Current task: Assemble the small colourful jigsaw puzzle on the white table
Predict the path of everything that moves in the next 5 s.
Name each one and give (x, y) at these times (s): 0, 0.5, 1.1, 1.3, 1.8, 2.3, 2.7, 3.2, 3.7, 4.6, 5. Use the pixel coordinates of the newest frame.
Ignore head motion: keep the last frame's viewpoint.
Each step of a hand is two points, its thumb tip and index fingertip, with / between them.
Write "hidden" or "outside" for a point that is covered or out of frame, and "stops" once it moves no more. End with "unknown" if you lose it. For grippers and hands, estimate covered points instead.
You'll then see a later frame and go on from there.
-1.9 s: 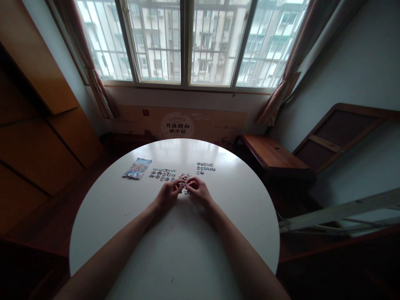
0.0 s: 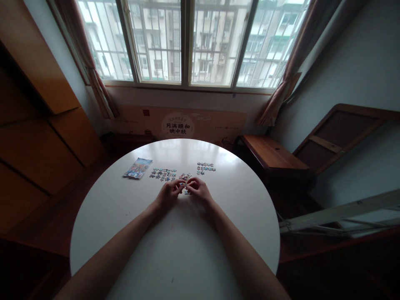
small colourful jigsaw piece: (186, 183) (186, 183) (186, 183) (186, 183) (185, 183) (185, 183) (185, 182) (195, 174) (208, 179) (207, 174) (207, 174)
right hand: (186, 187)/(188, 185) (186, 187)/(188, 185) (186, 187)/(187, 184) (186, 187)/(187, 184) (186, 187)/(188, 184) (187, 185)/(188, 183) (186, 185)/(187, 182) (198, 177)/(198, 174) (212, 181)/(210, 177) (201, 180)/(205, 175) (201, 180)/(206, 174)

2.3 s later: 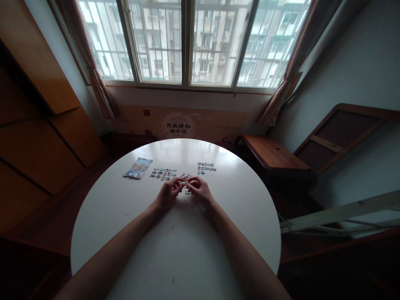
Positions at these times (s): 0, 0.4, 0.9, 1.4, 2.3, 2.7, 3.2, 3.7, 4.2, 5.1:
small colourful jigsaw piece: (186, 182) (186, 182) (196, 174) (209, 178) (207, 174) stops
right hand: (187, 185)/(188, 182) (187, 184)/(188, 182) (198, 177)/(198, 174) (212, 181)/(211, 177) (201, 180)/(206, 175) (201, 180)/(206, 174) (201, 180)/(207, 173) (209, 179)/(209, 175) stops

